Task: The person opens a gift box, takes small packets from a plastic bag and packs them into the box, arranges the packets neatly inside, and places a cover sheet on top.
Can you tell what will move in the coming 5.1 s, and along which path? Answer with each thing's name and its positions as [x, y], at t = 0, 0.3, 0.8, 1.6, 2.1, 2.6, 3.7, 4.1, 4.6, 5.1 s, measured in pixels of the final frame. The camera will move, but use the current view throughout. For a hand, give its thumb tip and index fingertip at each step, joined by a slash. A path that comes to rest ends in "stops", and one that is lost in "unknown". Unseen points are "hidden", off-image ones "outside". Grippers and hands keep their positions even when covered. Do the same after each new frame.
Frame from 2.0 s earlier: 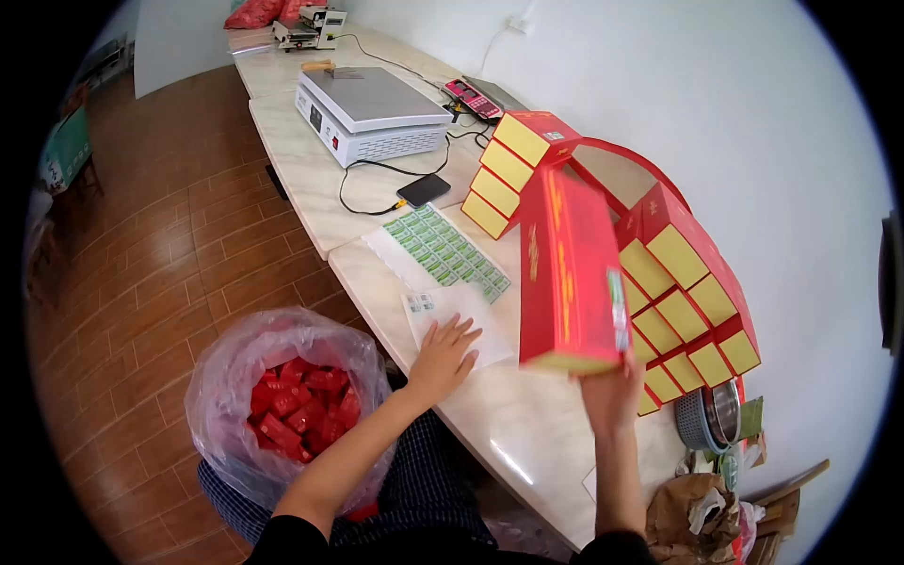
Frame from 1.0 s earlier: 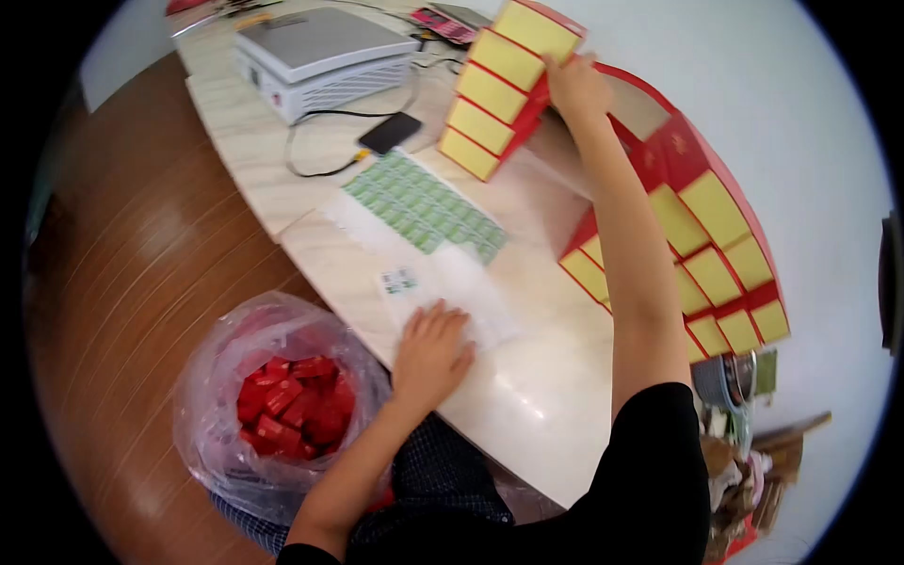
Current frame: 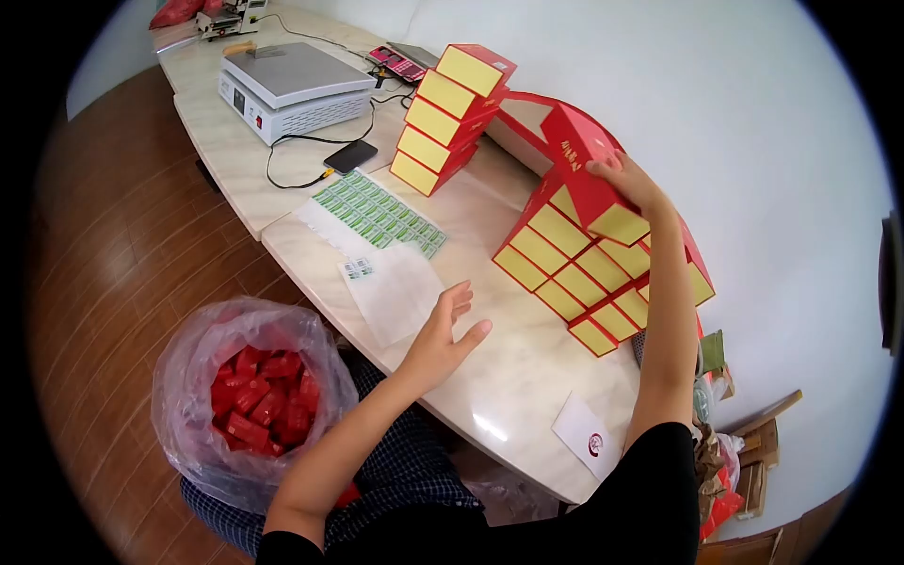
red and yellow gift box with gold emblem: [593, 172] [517, 280] [469, 370] stops
left hand: [487, 324]/[465, 283] [497, 354]/[464, 320] [449, 327]/[449, 312] [279, 564]/[277, 555] [282, 526]/[285, 517] [293, 522]/[295, 512] [350, 563]/[347, 549] [406, 551]/[386, 546] [414, 550]/[409, 547] [407, 535]/[412, 537]
right hand: [589, 167]/[609, 151] [515, 353]/[553, 275] [482, 424]/[487, 400] outside outside outside [415, 510]/[400, 525] [400, 511]/[382, 522] [413, 512]/[403, 520] [619, 365]/[601, 361]

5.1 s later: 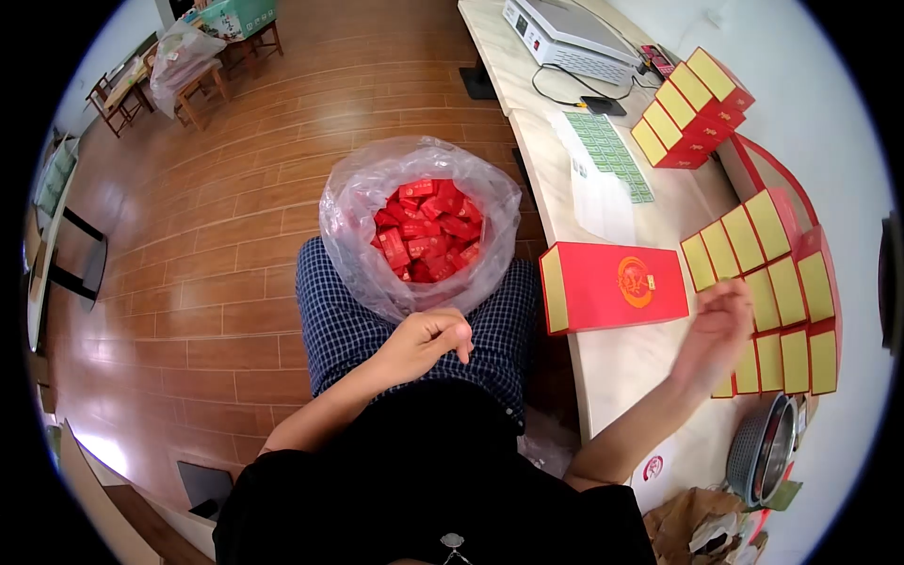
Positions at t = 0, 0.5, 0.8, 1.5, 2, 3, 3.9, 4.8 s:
red and yellow gift box with gold emblem: [613, 287] [613, 287] [614, 287] [613, 302] [628, 281] [620, 257] [616, 259] [612, 266]
left hand: [469, 331]/[466, 348] [516, 318]/[525, 302] [569, 274]/[554, 229] [574, 225]/[573, 219] [591, 210]/[588, 204] [775, 448]/[792, 418] [673, 524]/[721, 490] [615, 518]/[633, 499]
right hand: [745, 302]/[733, 285] [691, 298]/[704, 288] [674, 311]/[682, 296] [677, 328]/[689, 313] [741, 301]/[737, 272] [653, 289]/[675, 265] stops

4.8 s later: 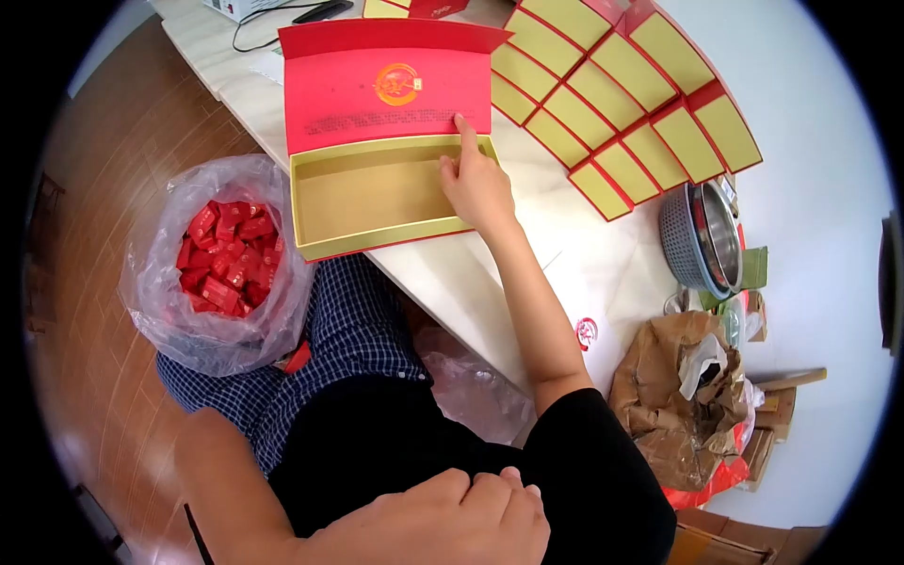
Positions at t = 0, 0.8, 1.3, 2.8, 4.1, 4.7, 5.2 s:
red and yellow gift box with gold emblem: [391, 167] [383, 155] [385, 153] [353, 145] [357, 135] stops
left hand: [495, 542]/[515, 499] [461, 553]/[458, 527] [372, 304]/[374, 271] [212, 313]/[206, 294] [184, 308]/[177, 309] [185, 312]/[184, 316] [180, 315]/[196, 311]
right hand: [447, 162]/[466, 120] [445, 161]/[463, 117] [447, 160]/[462, 119] [350, 135]/[363, 85] [205, 309]/[203, 293] [210, 292]/[218, 280] [209, 296]/[209, 284]

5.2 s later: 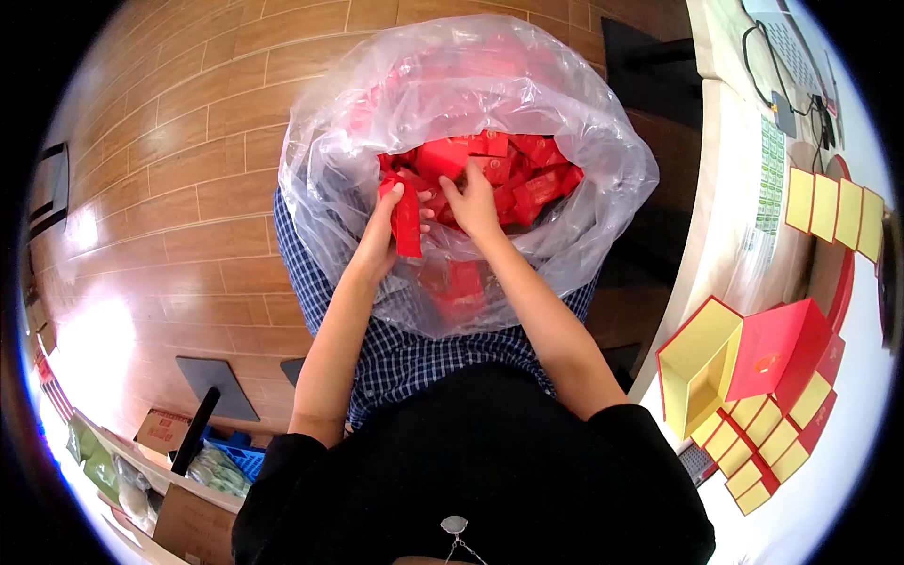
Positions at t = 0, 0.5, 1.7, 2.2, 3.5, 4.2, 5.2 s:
bunch of red tea packets: [404, 216] [417, 223] [418, 217] [413, 220] [411, 279] [471, 261] [563, 324]
single red tea packet: hidden hidden hidden hidden [389, 168] [567, 257] [609, 328]
left hand: [398, 183]/[413, 183] [421, 201]/[426, 197] [436, 221]/[399, 187] [438, 221]/[395, 185] [410, 259]/[407, 233] [467, 231]/[454, 197] [553, 278]/[543, 243]
right hand: [442, 180]/[450, 161] [443, 197]/[446, 162] [424, 210]/[433, 189] [426, 195]/[427, 177] [380, 177]/[386, 154] [564, 207]/[528, 215] [584, 307]/[576, 274]

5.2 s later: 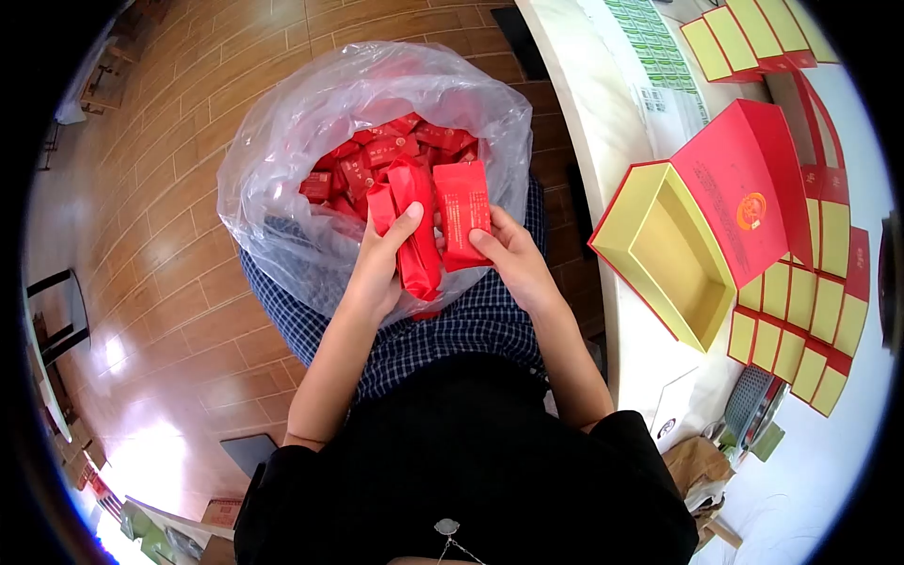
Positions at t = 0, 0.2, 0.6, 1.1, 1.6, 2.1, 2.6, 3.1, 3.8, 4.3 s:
bunch of red tea packets: [408, 226] [426, 227] [497, 226] [532, 236] [738, 267] [681, 260] [664, 263] [653, 250] [730, 298] [730, 298]
single red tea packet: [463, 215] [487, 215] [565, 220] [652, 242] [749, 304] [699, 277] [680, 276] [668, 258] [670, 251] [670, 251]
left hand: [412, 204]/[413, 188] [434, 208]/[440, 194] [498, 218]/[498, 182] [533, 249]/[490, 156] [775, 273]/[766, 207] [714, 228]/[695, 194] [688, 210]/[694, 195] [644, 292]/[626, 213] [437, 209]/[447, 199] [353, 233]/[361, 223]
right hand: [474, 227]/[461, 204] [496, 219]/[486, 198] [532, 250]/[547, 202] [647, 254]/[659, 215] [784, 268]/[786, 233] [717, 232]/[711, 213] [691, 223]/[700, 220] [684, 239]/[671, 246] [533, 213]/[534, 192] [393, 206]/[389, 186]

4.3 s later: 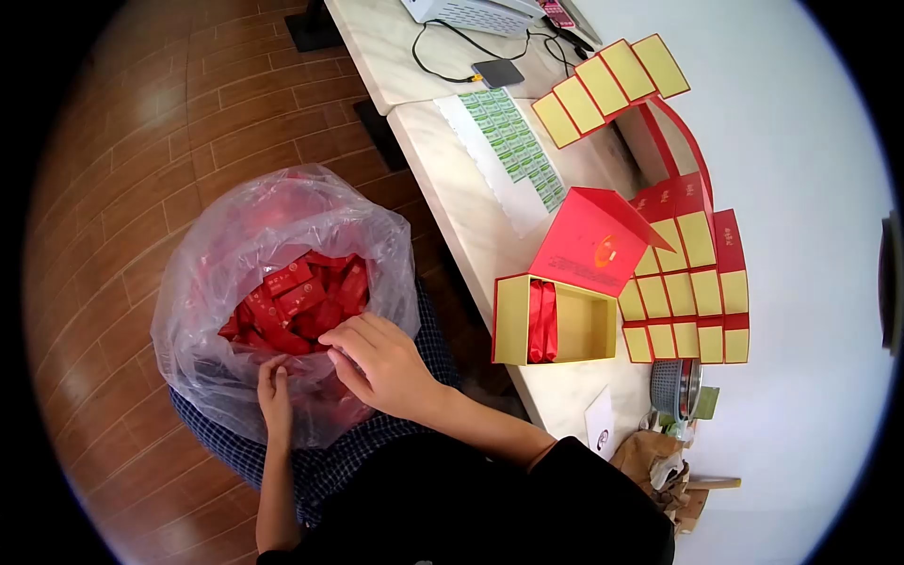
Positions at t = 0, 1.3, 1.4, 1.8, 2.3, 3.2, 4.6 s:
red and yellow gift box with gold emblem: [569, 297] [616, 340] [619, 341] [590, 338] stops
translucent white cover sheet: hidden hidden hidden hidden hidden [594, 158] [616, 440]
left hand: [280, 367]/[283, 356] [352, 353]/[358, 345] [362, 344]/[370, 337] [539, 235]/[548, 210] [534, 206]/[532, 178] [522, 183]/[523, 172] [421, 261]/[427, 253]
right hand: [337, 354]/[331, 339] [577, 342]/[611, 322] [590, 336]/[622, 318] [593, 157]/[599, 149] [606, 160]/[613, 159] [588, 167]/[593, 163] [590, 407]/[595, 395]

